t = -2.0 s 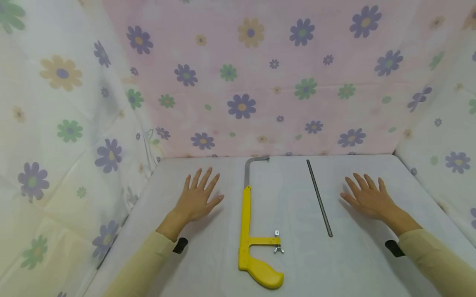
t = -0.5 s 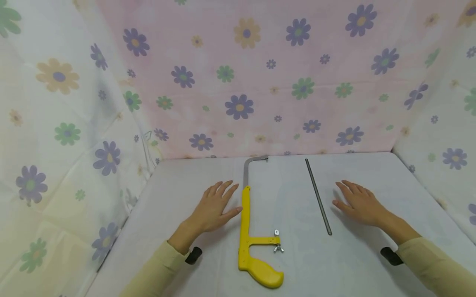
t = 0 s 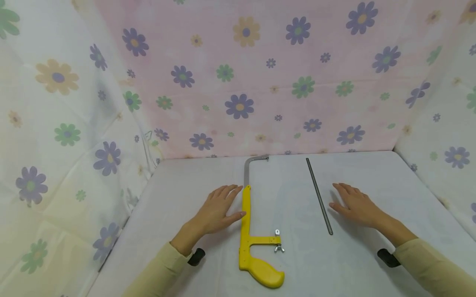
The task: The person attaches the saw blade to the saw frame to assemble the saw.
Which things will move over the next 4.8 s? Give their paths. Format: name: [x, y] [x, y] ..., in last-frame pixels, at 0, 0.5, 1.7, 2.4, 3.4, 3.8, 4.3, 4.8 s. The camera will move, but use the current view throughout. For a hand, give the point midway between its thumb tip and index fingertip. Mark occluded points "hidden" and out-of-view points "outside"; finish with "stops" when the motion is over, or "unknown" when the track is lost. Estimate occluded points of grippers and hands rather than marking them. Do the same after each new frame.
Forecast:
left hand: [239, 200] [243, 203] [255, 215] [259, 225] [263, 242] stops
right hand: [326, 194] [323, 196] [316, 201] [316, 202] stops

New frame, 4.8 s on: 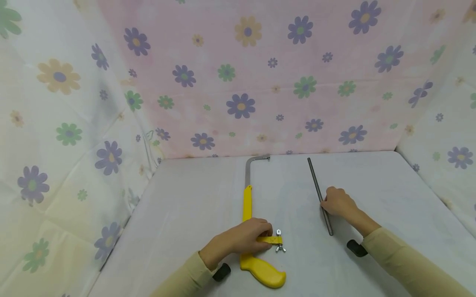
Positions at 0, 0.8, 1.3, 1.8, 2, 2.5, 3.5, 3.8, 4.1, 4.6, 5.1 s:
thin dark metal saw blade: [321, 196] [319, 196] [320, 197] [319, 197] [315, 198] [303, 199] [284, 195] [281, 193] [280, 192] stops
right hand: [321, 204] [319, 204] [319, 204] [317, 205] [313, 207] [301, 208] [281, 202] [278, 201] [277, 200] [276, 201] [273, 201]

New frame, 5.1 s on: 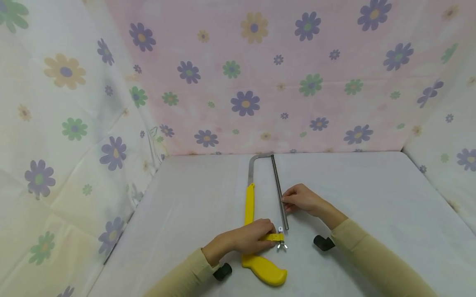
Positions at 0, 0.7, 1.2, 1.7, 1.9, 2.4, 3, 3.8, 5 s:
right hand: [276, 200] [273, 201] [272, 201] [273, 201] [273, 200] [281, 208] [285, 231] [279, 249] [281, 254]

